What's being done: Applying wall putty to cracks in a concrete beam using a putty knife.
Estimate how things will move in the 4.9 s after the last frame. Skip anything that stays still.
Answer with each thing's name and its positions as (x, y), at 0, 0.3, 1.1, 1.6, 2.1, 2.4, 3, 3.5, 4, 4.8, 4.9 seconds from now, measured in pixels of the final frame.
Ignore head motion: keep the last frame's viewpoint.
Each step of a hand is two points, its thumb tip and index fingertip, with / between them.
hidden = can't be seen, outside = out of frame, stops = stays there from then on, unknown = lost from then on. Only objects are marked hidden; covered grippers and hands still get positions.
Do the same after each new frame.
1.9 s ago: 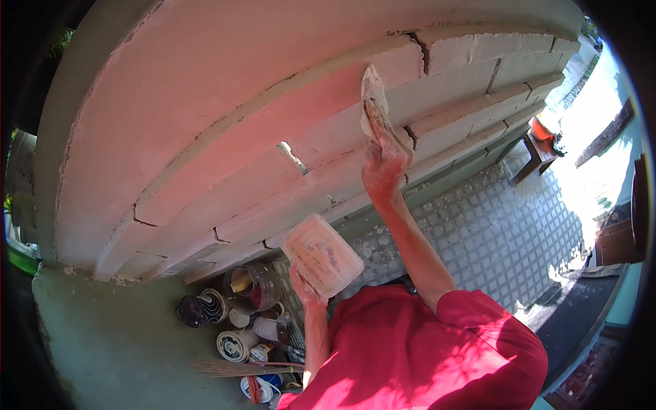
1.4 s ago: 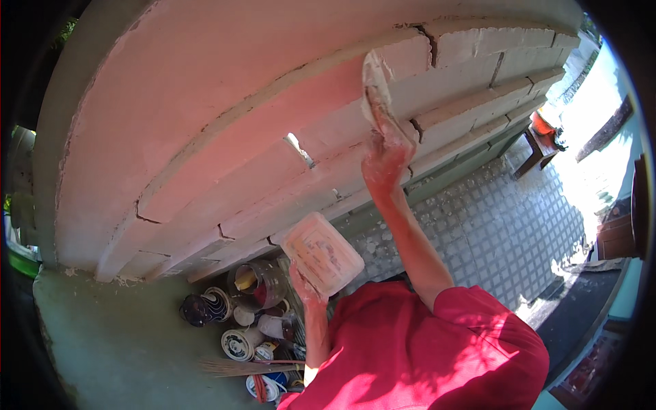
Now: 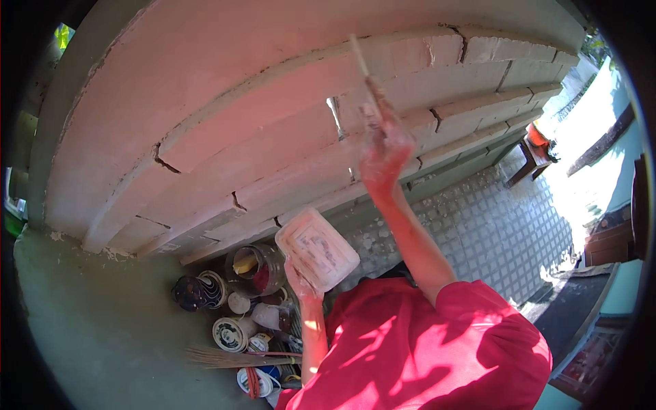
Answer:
red putty-covered scraper: (369, 82) (414, 103) (402, 106) (290, 105) (331, 88) (415, 70) (386, 77) (372, 89) (375, 89) (426, 68) (399, 69)
right hand: (368, 121)/(372, 85) (410, 121)/(420, 108) (394, 127)/(400, 112) (313, 136)/(298, 101) (344, 120)/(334, 89) (410, 91)/(402, 71) (391, 98)/(386, 81) (385, 107)/(379, 87) (399, 105)/(394, 93) (420, 96)/(421, 75) (400, 100)/(399, 77)

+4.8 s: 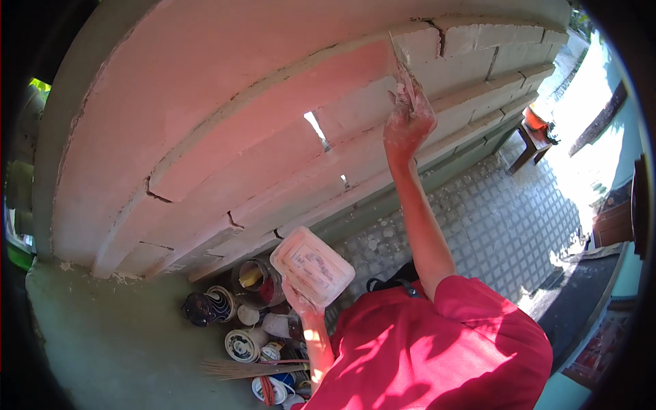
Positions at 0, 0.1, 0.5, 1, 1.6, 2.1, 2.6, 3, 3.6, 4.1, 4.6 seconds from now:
red putty-covered scraper: (401, 70) (373, 75) (304, 107) (338, 121) (288, 117) (298, 107) (295, 105) (401, 74) (345, 100) (316, 130) (251, 151)
rectangular plastic putty tub: (313, 268) (310, 273) (302, 284) (299, 283) (302, 280) (302, 282) (304, 278) (307, 275) (323, 269) (316, 272) (283, 283)
left hand: (283, 279)/(292, 259) (281, 284)/(290, 264) (274, 296)/(281, 276) (272, 295)/(280, 276) (275, 291)/(284, 271) (275, 294)/(282, 274) (275, 289)/(284, 270) (278, 285)/(287, 265) (297, 287)/(303, 267) (290, 290)/(295, 270) (257, 297)/(265, 279)
right hand: (398, 100)/(396, 77) (377, 107)/(373, 83) (326, 138)/(302, 107) (359, 131)/(336, 128) (308, 141)/(301, 121) (319, 139)/(301, 111) (313, 141)/(296, 115) (400, 95)/(397, 79) (358, 133)/(353, 120) (340, 142)/(334, 127) (272, 158)/(248, 156)

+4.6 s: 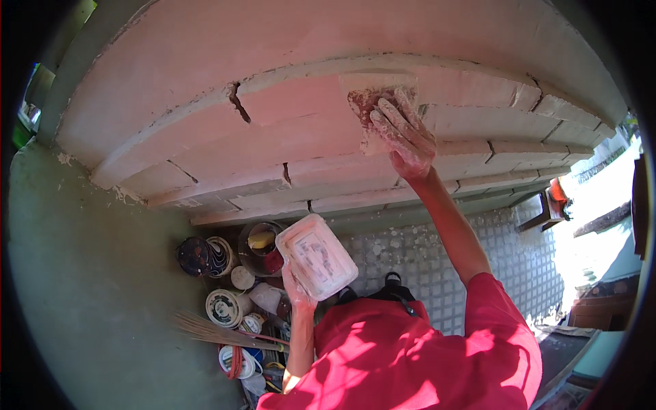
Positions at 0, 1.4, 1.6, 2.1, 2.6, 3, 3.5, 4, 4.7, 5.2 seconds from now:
red putty-covered scraper: (380, 110) (395, 108) (403, 109) (394, 103) (395, 103) (321, 125) (341, 127) (348, 128) (332, 131) (317, 131)
rectangular plastic putty tub: (317, 256) (321, 260) (321, 261) (312, 256) (308, 255) (306, 255) (301, 257) (304, 256) (296, 258) (291, 260)
right hand: (394, 126)/(379, 113) (408, 132)/(387, 116) (421, 128)/(405, 108) (387, 134)/(390, 110) (389, 136)/(390, 111) (336, 161)/(325, 127) (355, 154)/(349, 129) (355, 162)/(350, 131) (343, 147)/(319, 137) (332, 149)/(304, 136)

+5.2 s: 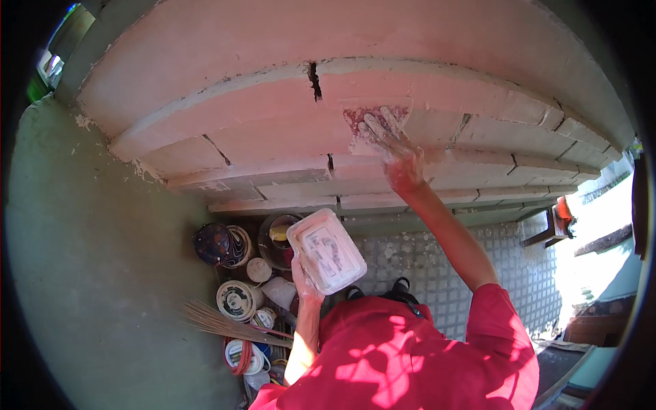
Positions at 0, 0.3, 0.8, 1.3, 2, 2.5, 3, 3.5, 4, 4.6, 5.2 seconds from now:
red putty-covered scraper: (376, 124) (368, 116) (376, 128) (376, 144) (372, 112) (331, 111) (326, 125) (378, 126) (412, 119) (381, 117) (364, 132)
rectangular plastic putty tub: (327, 251) (324, 254) (321, 253) (319, 256) (301, 264) (298, 264) (304, 262) (301, 268) (299, 268) (292, 273) (300, 268)
left hand: (295, 253)/(309, 238) (294, 256)/(308, 242) (291, 254)/(305, 240) (288, 259)/(303, 243) (270, 271)/(284, 254) (268, 271)/(281, 255) (273, 267)/(287, 252) (270, 273)/(283, 258) (268, 276)/(281, 261) (262, 280)/(275, 265) (270, 273)/(282, 260)
right hand: (387, 143)/(364, 127) (383, 140)/(358, 124) (383, 148)/(361, 134) (388, 165)/(369, 147) (374, 141)/(376, 118) (347, 146)/(340, 111) (341, 158)/(328, 129) (389, 140)/(366, 132) (406, 147)/(408, 126) (384, 145)/(371, 123) (373, 159)/(370, 146)

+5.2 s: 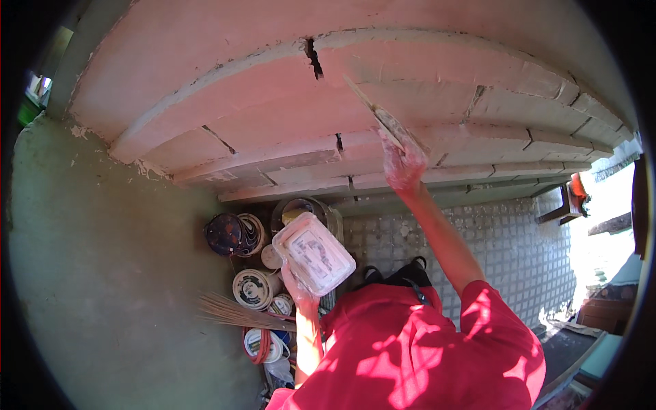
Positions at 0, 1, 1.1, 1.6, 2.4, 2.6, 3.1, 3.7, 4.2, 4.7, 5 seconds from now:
red putty-covered scraper: (373, 109) (367, 115) (377, 109) (393, 122) (386, 89) (387, 112) (389, 102) (390, 107) (433, 85) (319, 91) (395, 77)
right hand: (385, 136)/(380, 122) (379, 140)/(368, 117) (394, 131)/(376, 109) (403, 132)/(387, 117) (404, 114)/(383, 96) (405, 130)/(384, 117) (402, 120)/(383, 106) (399, 118)/(383, 106) (428, 117)/(427, 97) (345, 126)/(336, 94) (394, 107)/(396, 82)

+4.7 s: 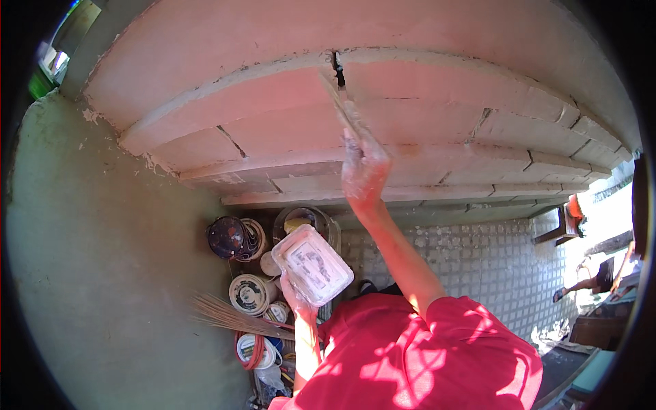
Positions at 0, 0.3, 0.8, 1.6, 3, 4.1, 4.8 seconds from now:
red putty-covered scraper: (337, 105) (409, 96) (359, 186) (389, 192) (415, 207) (388, 224) (376, 217)
rectangular plastic putty tub: (313, 265) (309, 268) (316, 242) (365, 223) (389, 221) (372, 224) (355, 218)
left hand: (280, 272)/(294, 256) (278, 274)/(292, 260) (284, 252)/(298, 235) (343, 230)/(338, 216) (364, 223)/(363, 216) (343, 220)/(349, 214) (326, 214)/(334, 209)
right hand: (359, 140)/(354, 109) (405, 125)/(409, 101) (372, 193)/(366, 178) (404, 195)/(398, 179) (426, 213)/(421, 192) (403, 228)/(397, 205) (393, 219)/(390, 196)

